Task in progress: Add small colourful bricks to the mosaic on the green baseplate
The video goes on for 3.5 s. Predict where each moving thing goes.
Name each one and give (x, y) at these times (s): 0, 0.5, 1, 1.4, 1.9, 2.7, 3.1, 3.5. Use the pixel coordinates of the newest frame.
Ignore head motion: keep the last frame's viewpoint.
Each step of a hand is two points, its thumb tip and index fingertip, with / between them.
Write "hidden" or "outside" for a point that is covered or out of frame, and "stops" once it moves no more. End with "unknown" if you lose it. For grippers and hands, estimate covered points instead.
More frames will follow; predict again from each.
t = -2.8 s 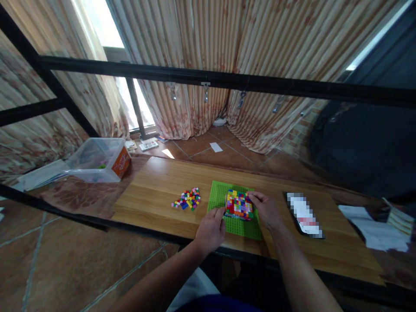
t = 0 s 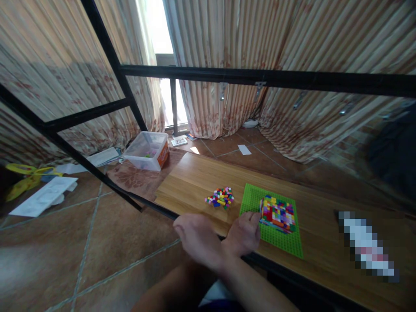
small yellow brick: hidden hidden (253, 200) (300, 216) (293, 205) stops
right hand: (182, 229)/(178, 232) (224, 203)/(218, 204) (257, 205)/(251, 198) (303, 219)/(300, 214) (293, 207)/(290, 202) (289, 207)/(285, 203) (290, 207)/(286, 204) (294, 207)/(287, 203)

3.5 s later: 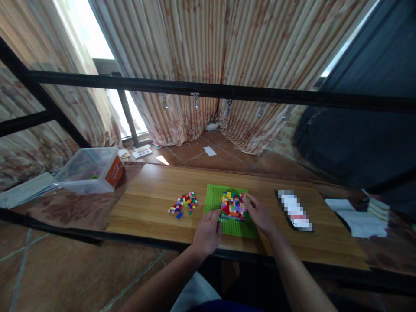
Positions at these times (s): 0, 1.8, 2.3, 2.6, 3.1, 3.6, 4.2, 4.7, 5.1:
small blue brick: (179, 215) (179, 215) (179, 215) (192, 209) (247, 202) (242, 198) (243, 197) (244, 197) hidden
right hand: (244, 198)/(241, 195) (175, 220)/(182, 214) (177, 218)/(179, 215) (194, 214)/(191, 206) (247, 205)/(245, 200) (243, 201)/(239, 195) (243, 200)/(242, 193) (242, 198)/(242, 193) (249, 199)/(249, 195)

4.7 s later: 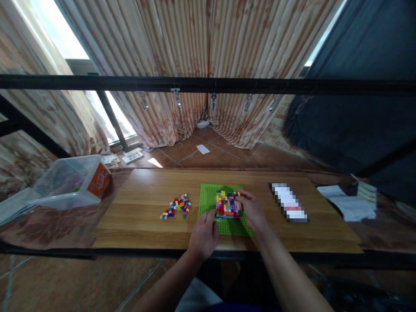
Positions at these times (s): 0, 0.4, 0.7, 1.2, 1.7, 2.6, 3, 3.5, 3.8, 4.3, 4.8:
small green brick: (184, 217) (184, 217) (191, 213) (206, 206) (221, 199) hidden hidden (234, 191) (233, 191) (234, 191) hidden
left hand: (214, 224)/(218, 211) (213, 224)/(217, 212) (192, 223)/(196, 214) (184, 218)/(186, 217) (220, 200)/(226, 198) (233, 194)/(237, 197) (235, 195)/(238, 199) (232, 194)/(236, 192) stops
right hand: (236, 196)/(235, 191) (242, 197)/(243, 192) (252, 207)/(251, 205) (247, 211)/(244, 208) stops

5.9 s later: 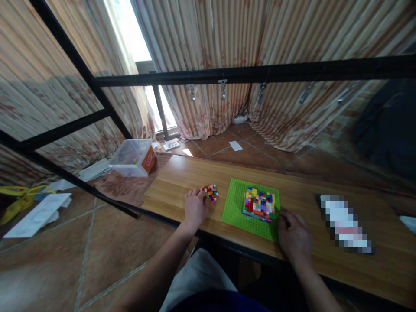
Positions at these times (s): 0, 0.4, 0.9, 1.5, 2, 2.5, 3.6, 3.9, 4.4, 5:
small pink brick: hidden hidden hidden (190, 202) (199, 199) hidden hidden hidden hidden hidden
left hand: (206, 199)/(208, 196) (209, 199)/(209, 199) (206, 201)/(209, 196) (192, 203)/(195, 197) (199, 200)/(202, 195) (252, 196)/(260, 191) (264, 196)/(272, 185) (265, 196)/(270, 185) (265, 199)/(273, 189) (264, 205)/(275, 194)

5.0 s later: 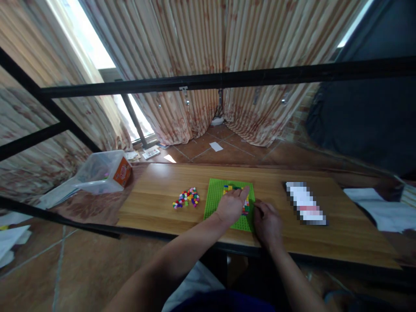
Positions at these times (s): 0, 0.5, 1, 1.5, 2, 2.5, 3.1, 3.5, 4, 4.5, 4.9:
small dark green brick: hidden hidden hidden (203, 202) (235, 195) hidden hidden hidden hidden hidden hidden
left hand: (239, 200)/(247, 189) (193, 206)/(195, 197) (186, 206)/(188, 203) (203, 204)/(207, 200) (233, 199)/(238, 197) (240, 194)/(242, 196) (242, 198)/(241, 199) (242, 200)/(242, 198) (191, 205)/(196, 205) (195, 207)/(196, 208) (200, 203)/(202, 205)

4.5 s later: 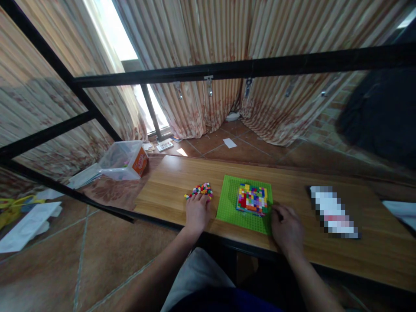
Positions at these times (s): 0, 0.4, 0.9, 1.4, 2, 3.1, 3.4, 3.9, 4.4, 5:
left hand: (208, 201)/(210, 202) (214, 198)/(216, 200) (255, 189)/(259, 192) (256, 189)/(261, 188) (252, 193)/(260, 186) (252, 200)/(259, 194) (216, 199)/(223, 194) (209, 199)/(213, 197) (211, 198)/(212, 199) (250, 192)/(253, 194)

